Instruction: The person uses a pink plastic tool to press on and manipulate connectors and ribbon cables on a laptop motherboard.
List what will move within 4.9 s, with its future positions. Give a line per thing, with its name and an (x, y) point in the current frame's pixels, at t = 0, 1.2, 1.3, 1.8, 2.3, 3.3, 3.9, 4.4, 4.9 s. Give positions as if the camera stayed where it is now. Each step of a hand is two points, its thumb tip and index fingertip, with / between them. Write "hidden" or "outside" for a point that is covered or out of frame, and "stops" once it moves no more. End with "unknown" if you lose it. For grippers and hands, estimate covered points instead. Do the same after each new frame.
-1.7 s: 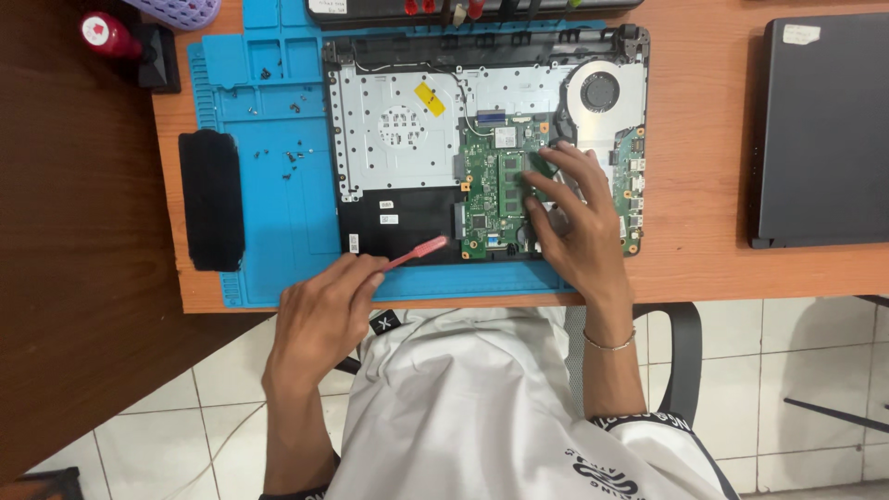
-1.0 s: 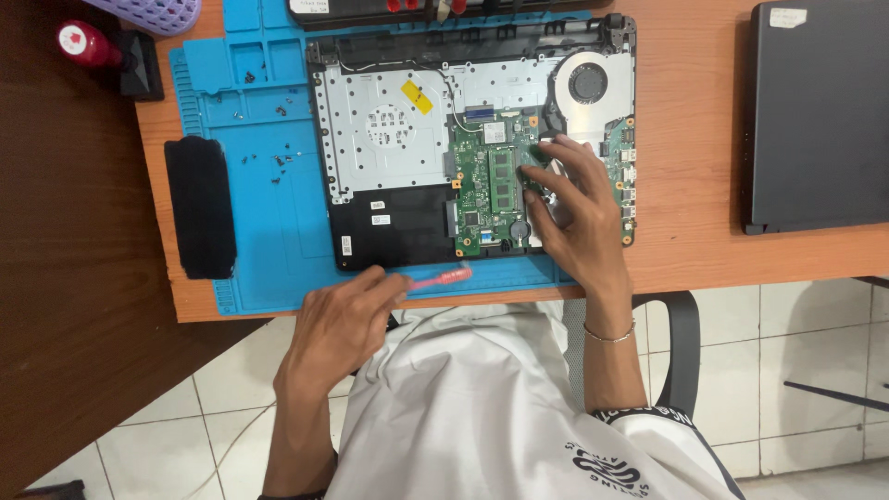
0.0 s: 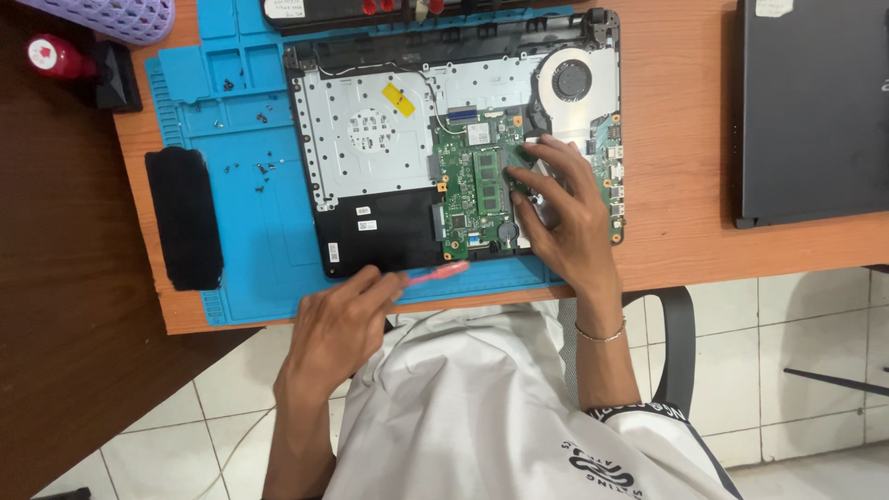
pink toothbrush: (429, 276) (456, 272) (460, 272) (461, 253) (469, 254) (475, 248) (476, 230) (456, 242) (475, 252)
left hand: (386, 298)/(401, 285) (416, 291)/(428, 277) (422, 289)/(433, 275) (422, 271)/(429, 262) (430, 266)/(438, 255) (430, 264)/(443, 252) (434, 246)/(443, 234) (418, 259)/(425, 251) (435, 263)/(445, 253)

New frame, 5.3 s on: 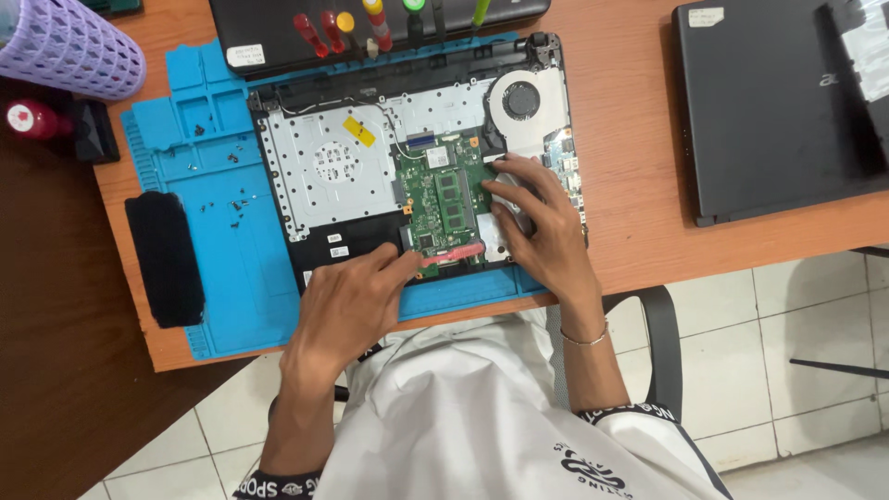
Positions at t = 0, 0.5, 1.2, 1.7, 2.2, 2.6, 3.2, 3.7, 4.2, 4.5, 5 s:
pink toothbrush: (444, 257) (448, 260) (422, 252) (416, 261) (417, 265) (407, 288) (393, 280) (384, 256) (384, 242) (385, 275) (388, 270)
left hand: (400, 278)/(414, 265) (407, 270)/(417, 264) (385, 275)/(391, 264) (379, 282)/(386, 271) (380, 279)/(385, 271) (369, 300)/(376, 290) (357, 292)/(363, 283) (334, 286)/(351, 266) (329, 282)/(353, 246) (334, 291)/(346, 282) (335, 297)/(354, 275)
right hand: (493, 207)/(486, 184) (493, 207)/(486, 184) (494, 205)/(487, 183) (496, 204)/(485, 182) (495, 203)/(484, 183) (494, 204)/(483, 181) (478, 207)/(467, 179) (466, 203)/(457, 175) stops

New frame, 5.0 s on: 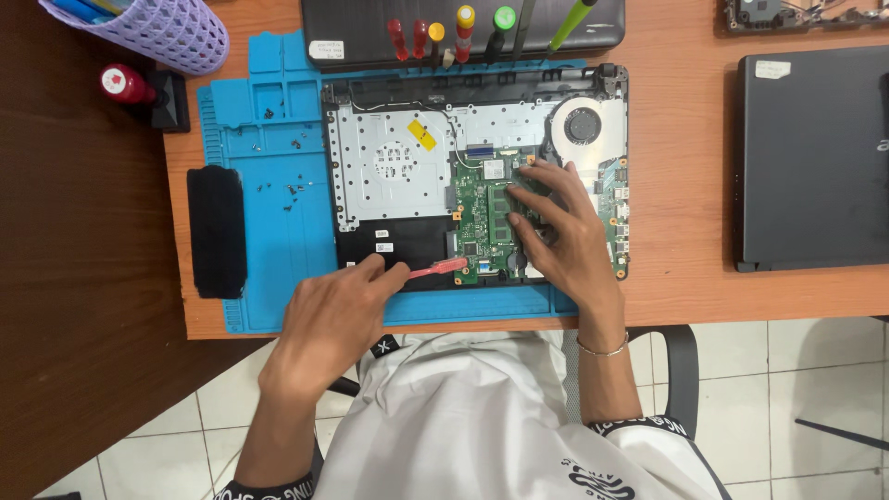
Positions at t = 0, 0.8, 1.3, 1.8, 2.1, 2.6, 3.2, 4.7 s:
pink toothbrush: (429, 271) (434, 251) (447, 261) (452, 262) (453, 261) (444, 271) (442, 270) (469, 261)
left hand: (376, 290)/(396, 271) (397, 273)/(402, 258) (408, 275)/(417, 263) (413, 275)/(417, 266) (413, 272)/(420, 261) (405, 286)/(413, 274) (407, 283)/(410, 272) (431, 271)/(434, 264)

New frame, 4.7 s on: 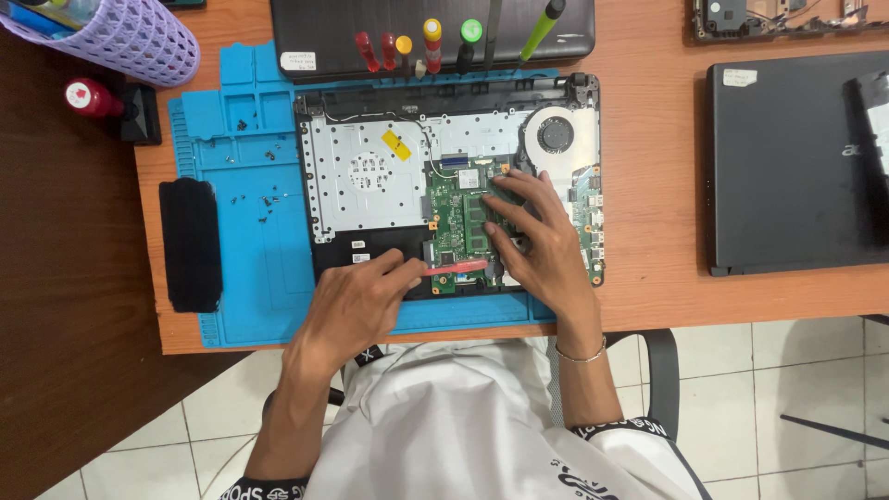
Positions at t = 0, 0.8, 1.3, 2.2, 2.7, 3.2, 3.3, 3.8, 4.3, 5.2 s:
pink toothbrush: (449, 269) (455, 265) (431, 261) (410, 253) (414, 260) (425, 239) (425, 246) (442, 251) (450, 253) (439, 258)
left hand: (411, 280)/(413, 273) (407, 282)/(419, 272) (393, 273)/(398, 263) (365, 274)/(373, 264) (379, 270)/(378, 266) (392, 258)/(392, 251) (393, 263)/(395, 253) (407, 263)/(409, 257) (412, 264)/(416, 257) (405, 270)/(407, 262)

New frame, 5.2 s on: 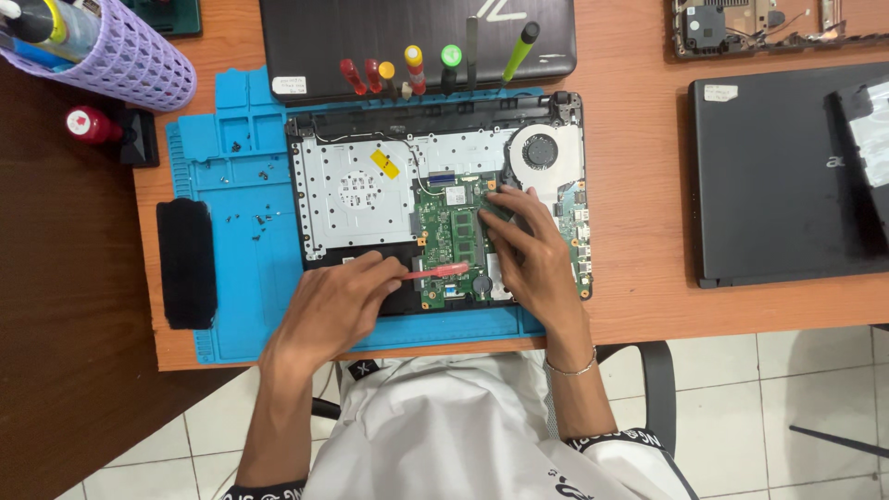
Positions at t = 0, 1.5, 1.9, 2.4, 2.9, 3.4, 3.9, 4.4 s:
pink toothbrush: (429, 272) (450, 269) (442, 248) (434, 217) (431, 220) (440, 219) (434, 217) (421, 219)
left hand: (396, 285)/(398, 277) (414, 277)/(417, 267) (407, 259)/(407, 252) (401, 237)/(403, 229) (398, 237)/(401, 230) (407, 238)/(409, 228) (398, 233)/(401, 224) (385, 234)/(386, 231)

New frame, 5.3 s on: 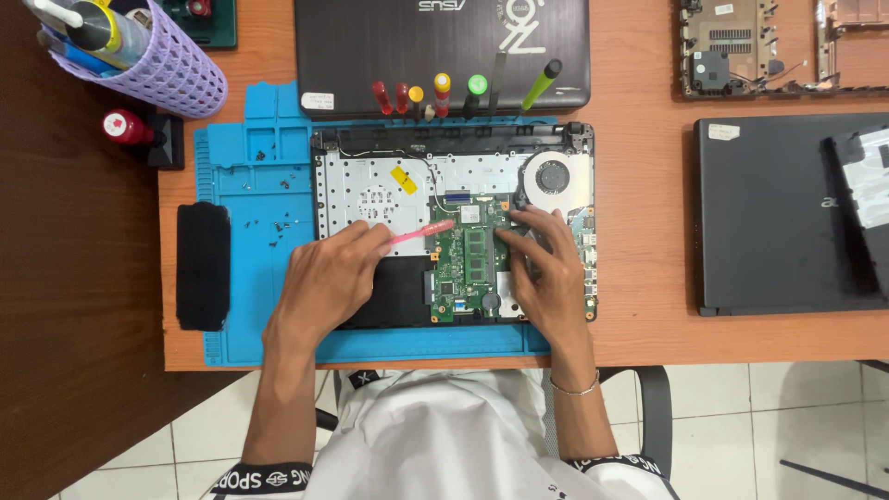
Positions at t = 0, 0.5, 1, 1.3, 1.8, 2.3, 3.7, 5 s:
pink toothbrush: (415, 233) (425, 224) (425, 230) (428, 236) (434, 235) (430, 241) (427, 296) (408, 293)
left hand: (384, 246)/(383, 243) (394, 240)/(391, 239) (395, 245)/(393, 243) (395, 250)/(393, 248) (402, 247)/(402, 245) (396, 257)/(393, 255) (393, 300)/(394, 298) (374, 303)/(374, 299)

